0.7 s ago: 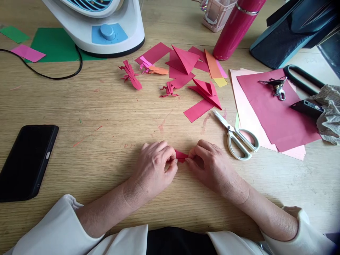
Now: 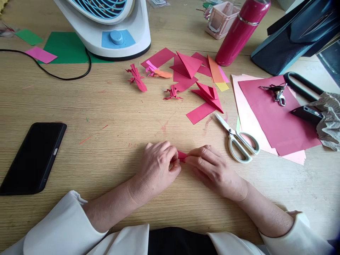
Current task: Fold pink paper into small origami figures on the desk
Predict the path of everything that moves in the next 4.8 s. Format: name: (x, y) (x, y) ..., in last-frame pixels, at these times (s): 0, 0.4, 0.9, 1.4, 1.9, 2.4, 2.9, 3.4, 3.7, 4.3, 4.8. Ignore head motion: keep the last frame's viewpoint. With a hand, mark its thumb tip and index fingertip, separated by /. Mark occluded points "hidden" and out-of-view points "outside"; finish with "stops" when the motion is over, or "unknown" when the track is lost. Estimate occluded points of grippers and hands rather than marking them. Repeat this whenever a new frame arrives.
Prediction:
small pink folded origami paper: (181, 156) (180, 155) (179, 155) (178, 156) (175, 156) (175, 156) (175, 155) (176, 155) (176, 157) (181, 149) (189, 145)
left hand: (174, 159)/(174, 164) (174, 158)/(174, 164) (170, 160)/(171, 163) (165, 163)/(175, 161) (167, 174)/(176, 163) (161, 177)/(172, 165) (162, 175)/(175, 162) (163, 174)/(176, 161) (167, 171)/(178, 164) (182, 155)/(182, 147) (201, 148)/(191, 146)
right hand: (193, 166)/(183, 164) (193, 170)/(179, 165) (190, 173)/(178, 166) (188, 172)/(176, 165) (189, 172)/(176, 164) (190, 171)/(178, 165) (190, 172)/(177, 165) (190, 172)/(183, 169) (190, 171)/(180, 167) (206, 149)/(200, 145) (195, 150)/(192, 150)

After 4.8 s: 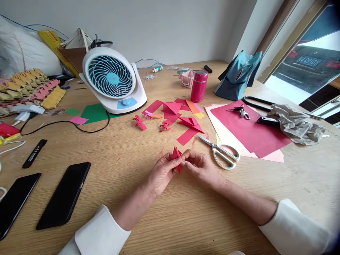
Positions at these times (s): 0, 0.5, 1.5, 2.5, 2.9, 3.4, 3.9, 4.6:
small pink folded origami paper: (177, 159) (178, 163) (178, 165) (178, 166) (180, 164) (179, 163) (179, 167) (178, 166)
left hand: (183, 158)/(179, 160) (183, 160)/(178, 166) (179, 156)/(178, 162) (171, 147)/(176, 155) (185, 163)/(180, 166) (183, 163)/(179, 165) (181, 162)/(179, 164) (180, 162)/(180, 166)
right hand: (180, 161)/(181, 163) (178, 166)/(182, 168) (182, 165)/(185, 169) (181, 166)/(185, 170) (180, 167)/(186, 169) (179, 167)/(185, 169) (182, 163)/(183, 162) (181, 161)/(184, 165)

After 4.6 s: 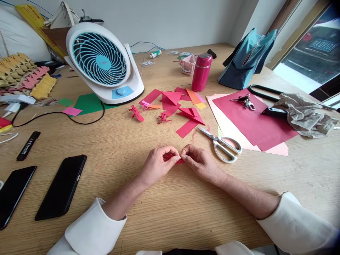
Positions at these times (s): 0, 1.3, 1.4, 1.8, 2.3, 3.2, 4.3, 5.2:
small pink folded origami paper: (177, 160) (176, 171) stops
left hand: (179, 156)/(179, 160) (167, 179)/(175, 174) (169, 180)/(175, 176) (169, 180)/(175, 175) (172, 175)/(172, 182) (170, 173)/(171, 176) (168, 171)/(169, 177) (165, 174)/(166, 177)
right hand: (180, 155)/(183, 159) (181, 174)/(180, 175) (182, 175)/(178, 174) (182, 176)/(179, 177) (181, 173)/(179, 177) (180, 171)/(182, 176) (182, 170)/(184, 174) (185, 169)/(182, 173)

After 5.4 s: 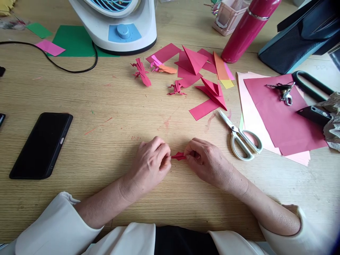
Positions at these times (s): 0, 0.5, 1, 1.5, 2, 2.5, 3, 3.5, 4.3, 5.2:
small pink folded origami paper: (180, 156) (183, 155) (184, 155) (185, 155) (185, 154) (186, 153) (187, 152) (187, 152) (188, 155) (189, 155)
left hand: (166, 154)/(169, 158) (175, 173)/(182, 159) (179, 175)/(183, 159) (181, 178)/(184, 159) (182, 179)/(183, 159) (183, 176)/(184, 157) (185, 179)/(185, 156) (185, 179)/(185, 155) (181, 188)/(187, 156) (187, 188)/(186, 158)
right hand: (192, 157)/(189, 160) (193, 156)/(187, 157) (193, 156)/(190, 159) (195, 156)/(190, 158) (192, 156)/(194, 161) (200, 157)/(196, 157) (196, 154)/(196, 159) (199, 153)/(194, 155) (198, 158)/(190, 160) (203, 163)/(189, 160)

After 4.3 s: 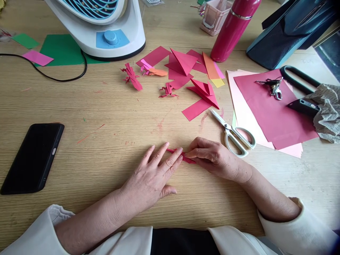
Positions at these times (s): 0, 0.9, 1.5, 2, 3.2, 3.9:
left hand: (178, 190)/(182, 157) (184, 189)/(182, 159) (184, 192)/(183, 158) (185, 195)/(183, 158) stops
right hand: (192, 159)/(185, 161) (198, 163)/(184, 161) (199, 166)/(186, 162) (200, 170)/(190, 166) (201, 172)/(190, 165) (205, 174)/(196, 169)

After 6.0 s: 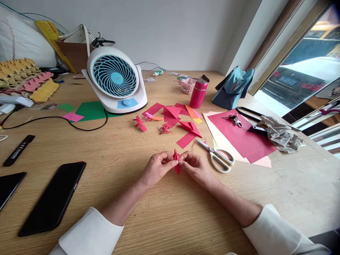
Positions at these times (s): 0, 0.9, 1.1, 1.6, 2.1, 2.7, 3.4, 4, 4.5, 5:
small pink folded origami paper: (176, 161) (178, 166) (177, 167) (177, 164) (177, 167) (177, 173) (178, 162) (177, 163) (179, 169) (179, 167)
left hand: (180, 161)/(175, 166) (183, 162)/(177, 167) (183, 165)/(177, 168) (182, 162)/(177, 167) (180, 160)/(172, 168) (176, 155)/(173, 167) (179, 160)/(175, 165) (179, 162)/(176, 166) (180, 168)/(177, 168) (179, 167)/(176, 167)
right hand: (179, 162)/(181, 163) (177, 166)/(181, 170) (176, 168)/(180, 172) (173, 173)/(180, 174) (174, 172)/(179, 175) (173, 174)/(181, 182) (181, 162)/(181, 171) (178, 166)/(180, 172) (182, 161)/(185, 163) (182, 160)/(188, 164)

